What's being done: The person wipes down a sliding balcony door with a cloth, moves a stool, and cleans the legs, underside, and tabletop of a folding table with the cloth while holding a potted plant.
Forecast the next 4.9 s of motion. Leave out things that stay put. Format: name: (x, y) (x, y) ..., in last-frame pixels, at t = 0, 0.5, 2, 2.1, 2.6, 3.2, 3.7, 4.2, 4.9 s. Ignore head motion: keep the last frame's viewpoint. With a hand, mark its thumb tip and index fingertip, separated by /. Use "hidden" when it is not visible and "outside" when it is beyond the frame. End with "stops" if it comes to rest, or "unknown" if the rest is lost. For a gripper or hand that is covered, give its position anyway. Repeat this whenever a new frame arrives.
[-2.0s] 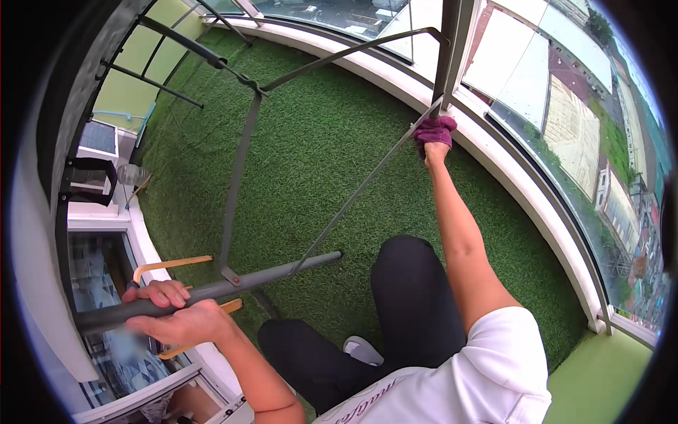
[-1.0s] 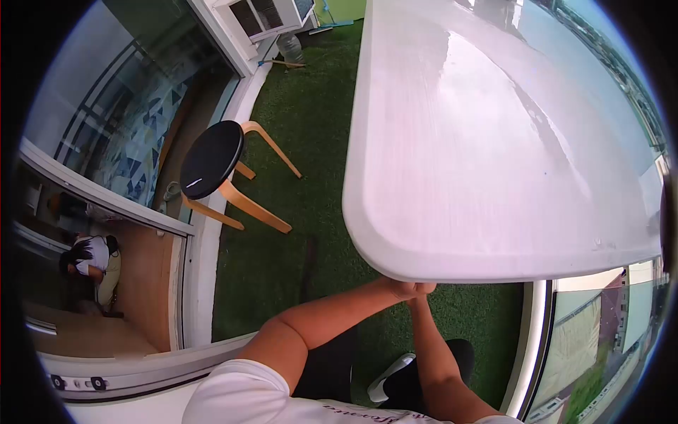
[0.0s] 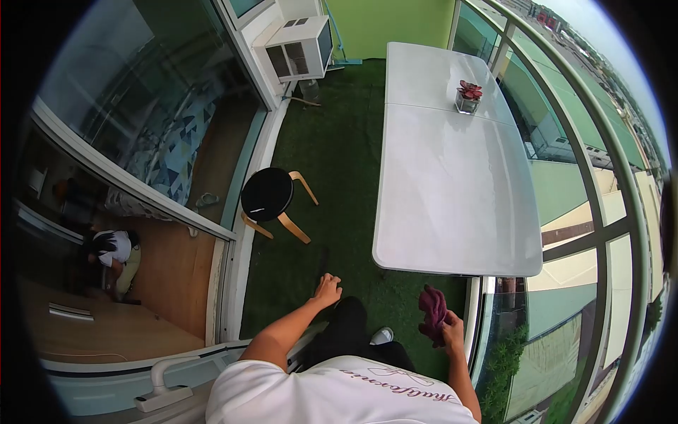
purple cleaning cloth: (432, 314) (386, 207) (311, 114) (321, 105) (345, 48) (350, 20) (398, 12) (433, 32) (461, 75)
left hand: (339, 287)/(338, 277) (291, 288)/(290, 291) (265, 222)/(265, 228) (269, 201)/(269, 207) (300, 81)/(300, 84) (350, 17)/(353, 21) (395, 7)/(397, 9) (427, 26)/(433, 29) (453, 64)/(455, 66)
right hand: (435, 319)/(437, 309) (384, 210)/(385, 207) (315, 111)/(315, 109) (324, 101)/(326, 100) (346, 48)/(352, 47) (350, 21)/(358, 18) (401, 16)/(408, 15) (436, 36)/(438, 37) (462, 76)/(466, 74)

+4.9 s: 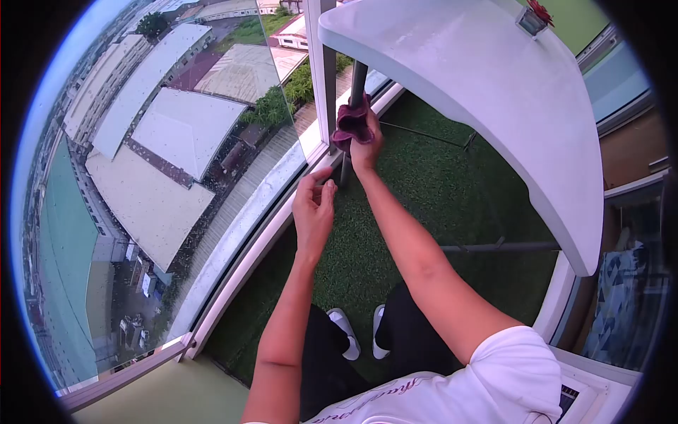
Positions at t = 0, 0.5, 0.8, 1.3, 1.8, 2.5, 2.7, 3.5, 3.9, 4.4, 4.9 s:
purple cleaning cloth: (353, 124) (408, 146) (484, 123) (507, 73) (480, 107) (493, 201) (476, 199) (355, 178) (431, 232) (360, 184) (441, 238)
left hand: (330, 179)/(329, 168) (362, 95)/(353, 82) (360, 97)/(353, 86) (359, 95)/(351, 85) (360, 96)/(351, 84) (364, 98)/(359, 94) (363, 98)/(361, 100) (359, 97)/(357, 97) stops
right hand: (358, 117)/(360, 97) (424, 143)/(416, 128) (501, 102)/(510, 87) (511, 57)/(518, 44) (488, 99)/(499, 83) (497, 224)/(502, 214) (487, 202)/(491, 186) (365, 171)/(364, 165) (440, 233)/(439, 222) (364, 181)/(363, 172) (447, 243)/(443, 235)

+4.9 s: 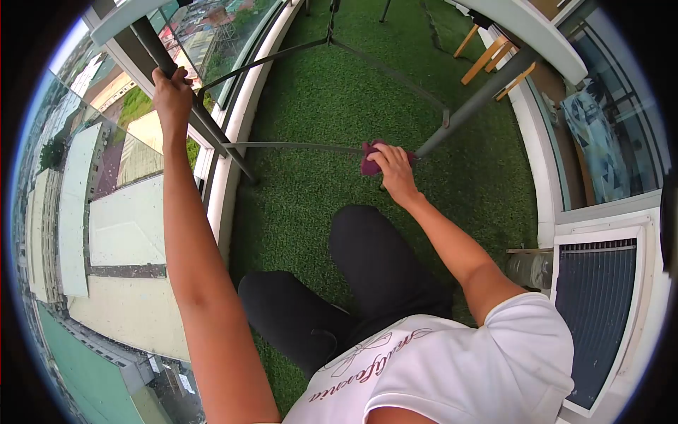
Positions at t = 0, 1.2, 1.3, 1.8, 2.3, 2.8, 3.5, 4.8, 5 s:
purple cleaning cloth: (375, 159) (401, 174) (399, 172) (360, 184) (234, 161) (222, 149) (173, 97) outside outside
left hand: (180, 69)/(172, 69) (181, 68)/(175, 68) (180, 69)/(174, 70) (180, 69)/(174, 70) (174, 70)/(169, 73) (175, 74)/(168, 71) (260, 201)/(260, 194) (273, 199)/(272, 196) (271, 206)/(269, 202)
right hand: (385, 161)/(374, 154) (402, 175)/(418, 162) (397, 174)/(414, 162) (358, 177)/(358, 176) (230, 166)/(232, 148) (224, 144)/(233, 129) (172, 100)/(165, 78) outside outside

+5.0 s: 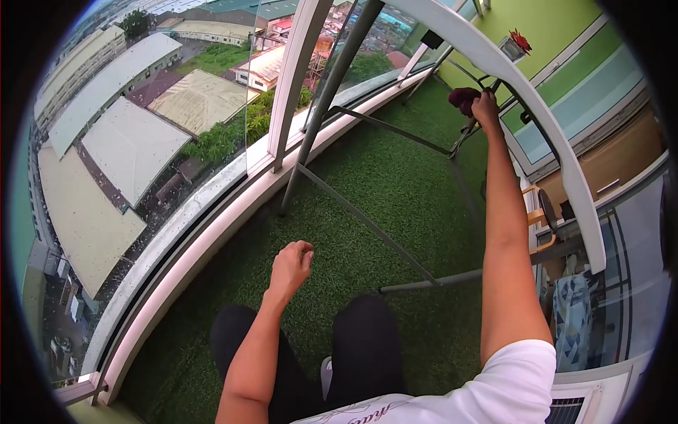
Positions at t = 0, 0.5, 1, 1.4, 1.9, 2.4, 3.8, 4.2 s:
purple cleaning cloth: (464, 100) (480, 85) (470, 97) (456, 118) (343, 121) (415, 150) (286, 172) (302, 187)
left hand: (310, 251)/(309, 246) (300, 264)/(298, 257) (323, 254)/(322, 248) (310, 250)/(308, 246) (313, 249)/(311, 244) (310, 249)/(308, 244) (311, 251)/(309, 246) (309, 260)/(306, 254)
right hand: (473, 93)/(480, 89) (484, 73)/(490, 71) (475, 82)/(482, 78) (467, 102)/(470, 106) (359, 120)/(355, 104) (432, 148)/(430, 132) (288, 171)/(283, 167) (283, 197)/(287, 189)

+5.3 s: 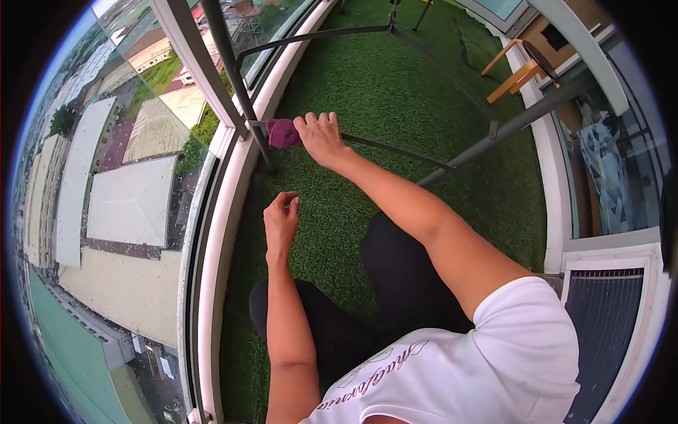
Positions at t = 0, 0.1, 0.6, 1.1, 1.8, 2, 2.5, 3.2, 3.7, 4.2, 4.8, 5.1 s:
purple cleaning cloth: (283, 132) (331, 141) (439, 144) (388, 49) (571, 112) (520, 123) (419, 190) (409, 205) (441, 183) (306, 135) (375, 152) (436, 155)
left hand: (296, 196)/(294, 192) (296, 194)/(293, 191) (300, 189)/(298, 186) (293, 194)/(292, 192) (309, 189)/(306, 186) (306, 192)/(302, 189) (316, 195)/(312, 192) (316, 201)/(313, 197) (315, 193)/(311, 190) stops
right hand: (305, 125)/(304, 120) (353, 136)/(348, 131) (460, 139)/(448, 123) (410, 42)/(407, 32) (580, 97)/(586, 94) (537, 116)/(527, 117) (415, 181)/(425, 177) (410, 198)/(421, 195) (454, 161)/(451, 147) (307, 130)/(316, 119) (382, 150)/(391, 141) (445, 144)/(438, 136)

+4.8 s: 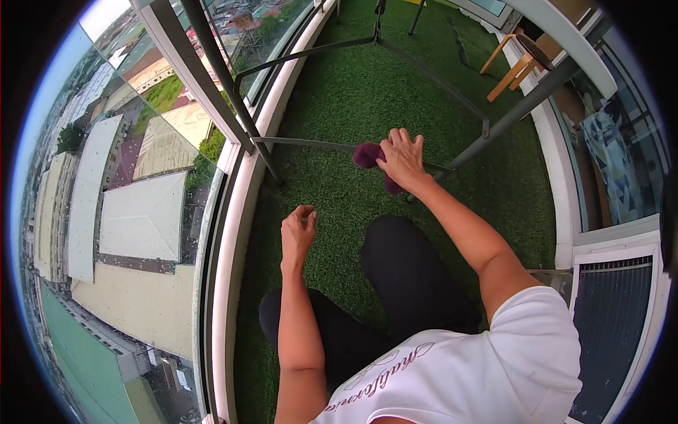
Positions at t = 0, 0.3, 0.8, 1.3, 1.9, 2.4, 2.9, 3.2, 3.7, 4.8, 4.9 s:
purple cleaning cloth: (373, 160) (430, 159) (377, 56) (348, 28) (245, 80) (402, 74) (401, 147) (304, 145) (192, 27) hidden hidden
left hand: (313, 210)/(310, 207) (316, 205)/(313, 203) (318, 205)/(315, 203) (314, 204)/(310, 202) (319, 204)/(316, 201) (315, 202)/(313, 198) (309, 203)/(306, 200) (317, 208)/(313, 204) (344, 214)/(342, 212) unknown
right hand: (379, 158)/(387, 148) (438, 148)/(431, 141) (387, 50)/(378, 40) (347, 17)/(352, 9) (240, 77)/(226, 75) (416, 68)/(406, 53) (419, 150)/(406, 140) (310, 146)/(296, 143) (178, 21)/(196, 3) unknown

